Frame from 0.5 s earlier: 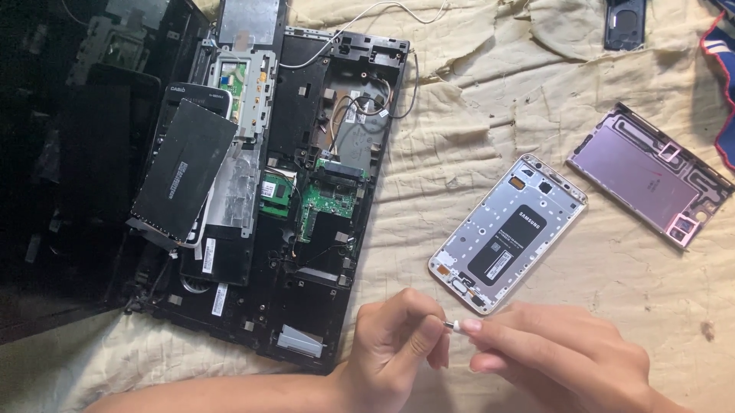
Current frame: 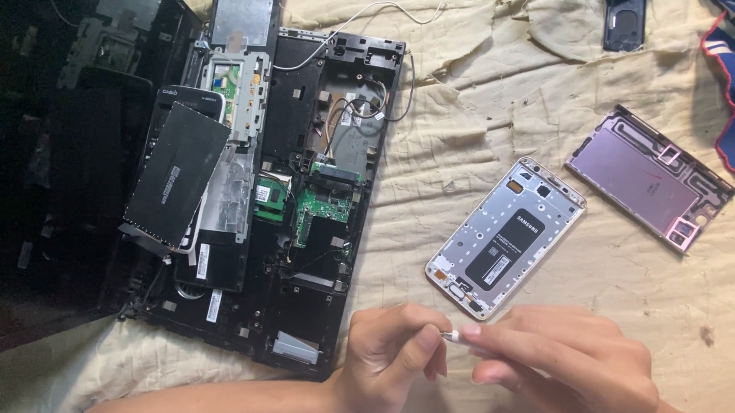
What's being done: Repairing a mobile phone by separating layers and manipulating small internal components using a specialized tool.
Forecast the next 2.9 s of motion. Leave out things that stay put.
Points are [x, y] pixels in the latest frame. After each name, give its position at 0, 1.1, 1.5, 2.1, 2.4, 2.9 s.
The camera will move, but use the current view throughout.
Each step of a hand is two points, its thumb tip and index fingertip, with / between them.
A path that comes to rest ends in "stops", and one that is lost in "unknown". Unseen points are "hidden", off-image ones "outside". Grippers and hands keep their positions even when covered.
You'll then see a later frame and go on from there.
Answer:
left hand: [434, 333]/[449, 338] [434, 336]/[451, 344] [441, 348]/[454, 357] [442, 354]/[457, 361] [436, 344]/[456, 349] [436, 344]/[453, 351]
right hand: [469, 374]/[474, 337] [479, 359]/[482, 336] [478, 361]/[480, 344] stops

